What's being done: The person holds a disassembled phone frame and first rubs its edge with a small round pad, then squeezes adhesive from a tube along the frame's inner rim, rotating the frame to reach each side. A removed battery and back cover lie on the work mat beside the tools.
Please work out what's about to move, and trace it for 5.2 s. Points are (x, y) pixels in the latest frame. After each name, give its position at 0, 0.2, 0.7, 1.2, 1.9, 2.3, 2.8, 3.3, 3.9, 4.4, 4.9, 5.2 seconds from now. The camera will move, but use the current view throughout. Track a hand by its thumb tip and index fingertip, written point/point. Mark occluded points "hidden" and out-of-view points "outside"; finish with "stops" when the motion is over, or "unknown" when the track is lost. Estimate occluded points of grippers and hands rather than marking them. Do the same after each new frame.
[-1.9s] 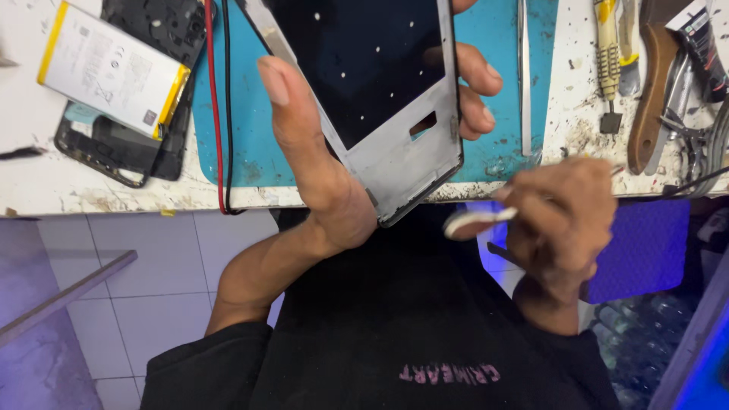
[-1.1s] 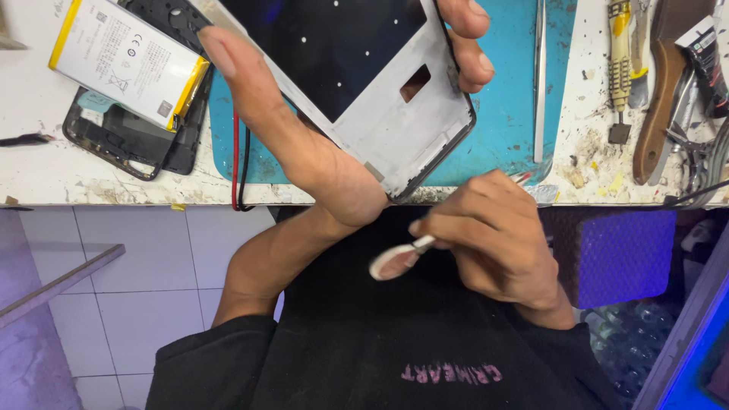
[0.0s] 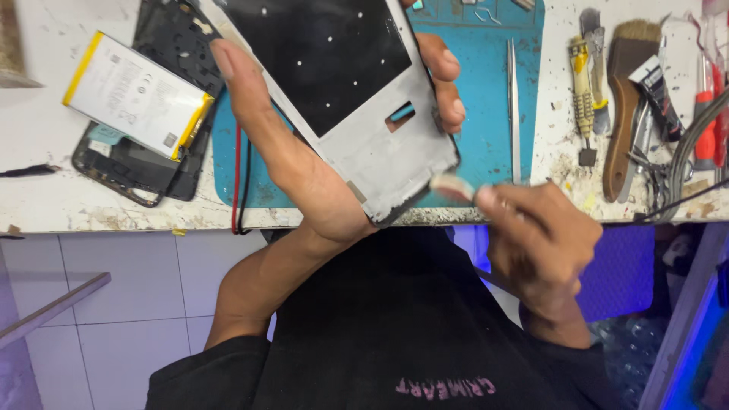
phone frame with black and silver plate: (336, 80) (341, 83) (336, 84) (330, 92) (410, 133) (426, 165) (423, 168) (443, 213) (447, 229) (438, 225) (432, 224) (425, 221)
white toothbrush with reddish oval head: (492, 200) (500, 198) (449, 213) (497, 188) (520, 147) (555, 79) (570, 83) (568, 141) (574, 56) (491, 96) (542, 122) (559, 130)
left hand: (203, 79)/(401, 72) (195, 81)/(405, 90) (194, 87)/(391, 75) (223, 88)/(401, 43) (341, 104)/(468, 95) (376, 98)/(492, 152) (382, 104)/(491, 164) (408, 152)/(499, 221) (425, 170)/(496, 237) (427, 167)/(484, 230) (410, 161)/(485, 229) (408, 161)/(480, 227)
right hand: (519, 184)/(512, 182) (513, 193)/(499, 184) (482, 205)/(467, 196) (494, 183)/(489, 171) (521, 157)/(508, 135) (574, 85)/(544, 69) (590, 88)/(551, 81) (584, 126)/(557, 130) (563, 106)/(546, 94) (482, 147)/(491, 125) (577, 124)/(551, 113) (586, 133)/(535, 118)

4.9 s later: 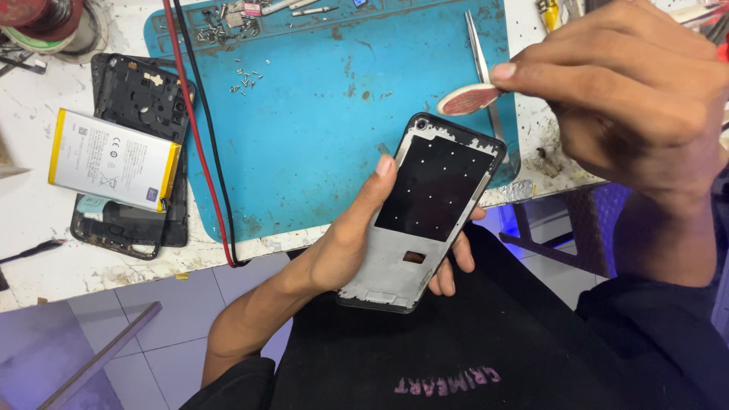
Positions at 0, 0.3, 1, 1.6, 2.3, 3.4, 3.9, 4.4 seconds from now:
phone frame with black and silver plate: (418, 214) (411, 212) (386, 192) (370, 138) (387, 123) (243, 120) (249, 116) (297, 125)
white toothbrush with reddish oval head: (513, 84) (532, 89) (521, 92) (477, 173) (435, 114) (435, 185) (430, 191) (381, 182)
left hand: (378, 157)/(478, 206) (376, 157)/(472, 206) (329, 132)/(447, 175) (282, 99)/(414, 89) (313, 121)/(406, 77) (154, 184)/(220, 53) (161, 176)/(234, 50) (240, 195)/(317, 90)
right hand: (553, 78)/(518, 73) (565, 86)/(503, 82) (552, 92)/(507, 94) (489, 168)/(444, 168) (427, 132)/(408, 112) (443, 172)/(430, 166) (448, 177)/(428, 172) (397, 181)/(356, 177)

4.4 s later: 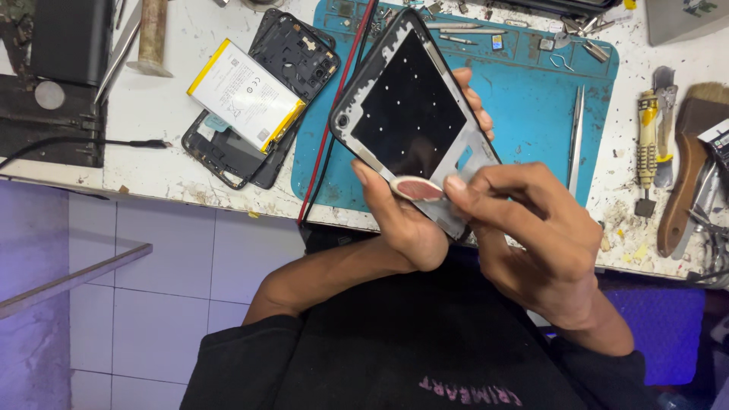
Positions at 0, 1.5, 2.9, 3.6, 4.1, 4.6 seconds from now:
phone frame with black and silver plate: (417, 125) (430, 160) (428, 191) (442, 181) (439, 188) (363, 146)
white toothbrush with reddish oval head: (467, 198) (564, 203) (482, 270) (469, 207) (496, 168) (509, 260)
left hand: (346, 164)/(442, 104) (342, 182)/(461, 123) (345, 246)/(466, 156) (384, 222)/(465, 152) (380, 218)/(459, 164) (268, 191)/(398, 117)
right hand: (476, 204)/(454, 185) (571, 208)/(557, 199) (507, 242)/(501, 235) (487, 196)/(490, 178) (505, 175)/(503, 155) (497, 235)/(494, 208)

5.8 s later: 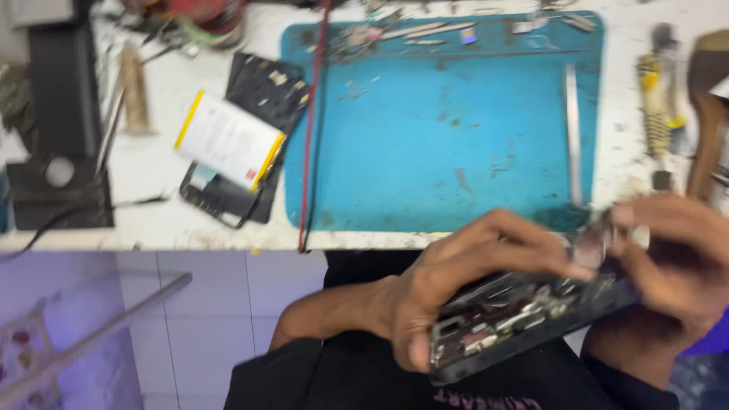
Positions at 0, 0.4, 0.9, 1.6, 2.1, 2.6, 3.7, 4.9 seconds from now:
phone frame with black and silver plate: (530, 321) (307, 179) (442, 171) (209, 240) (227, 204) (231, 205) (208, 227) (140, 264)
white toothbrush with reddish oval head: (615, 231) (673, 96) (691, 111) stops
wooden-handled paintbrush: (709, 131) (709, 131) (709, 131) (709, 131) (709, 131) (709, 131) (699, 191) (500, 311)
black adhesive tube: hidden hidden outside (662, 167) (649, 123) stops
left hand: (405, 349)/(572, 243) (217, 238)/(343, 145) (446, 245)/(401, 112) (212, 321)/(163, 201) (212, 251)/(194, 150) (199, 249)/(197, 150) (133, 293)/(174, 182) (139, 244)/(167, 198)
right hand: (590, 236)/(603, 209) (705, 137)/(726, 110) (718, 148)/outside (620, 154)/(665, 117) outside (674, 214)/outside (648, 196)/(662, 158) (501, 321)/(463, 310)

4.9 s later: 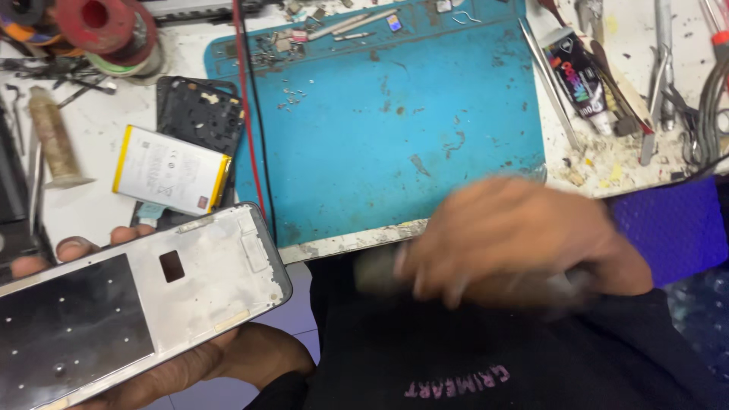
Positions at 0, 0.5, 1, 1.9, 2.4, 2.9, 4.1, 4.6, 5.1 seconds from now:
phone frame with black and silver plate: (108, 317) (198, 243) (276, 220) (444, 218) (403, 213) (360, 187) (349, 191) (380, 193) (424, 198)
wooden-handled paintbrush: (478, 279) (664, 225) (685, 162) (721, 51) stops
black adhesive tube: (579, 77) (579, 77) (579, 77) (439, 149) (434, 137) (413, 107) (407, 123) (565, 92) (528, 107)
left hand: (104, 296)/(124, 241) (185, 297)/(182, 186) (256, 279)/(220, 176) (432, 283)/(449, 153) (360, 269)/(396, 136) (282, 227)/(361, 112) (272, 208)/(367, 115) (328, 208)/(405, 120) (384, 218)/(463, 129)
right hand: (482, 288)/(444, 286) (602, 235)/(574, 225) (693, 73)/(704, 77) (484, 158)/(456, 137) (491, 123)/(469, 107) (470, 124)/(467, 102) (517, 106)/(532, 89) (547, 109)/(537, 91) (510, 116)/(508, 108)

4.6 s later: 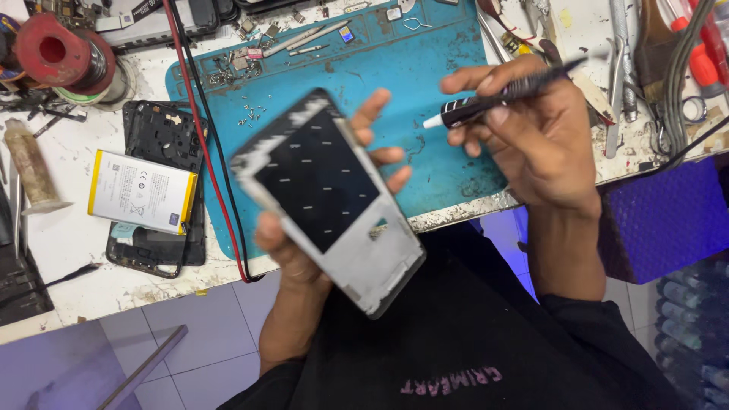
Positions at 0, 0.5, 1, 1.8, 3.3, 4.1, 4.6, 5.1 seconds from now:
phone frame with black and silver plate: (330, 203) (374, 206) (375, 202) (372, 212) (358, 166) (375, 170) stops
black adhesive tube: (513, 91) (481, 109) (470, 124) (471, 140) (438, 138) (396, 120) (415, 131) (404, 138)
left hand: (270, 222)/(358, 129) (325, 229)/(416, 134) (338, 240)/(406, 138) (323, 251)/(413, 152) (280, 189)/(346, 122) (307, 185)/(360, 187) (308, 194)/(370, 192) (308, 197)/(370, 198)
right hand: (494, 110)/(485, 93) (463, 118)/(463, 110) (514, 103)/(457, 100) (503, 107)/(440, 132) (350, 146)/(364, 167) (335, 130)/(324, 139) (352, 126)/(334, 140) (330, 144)/(328, 139)

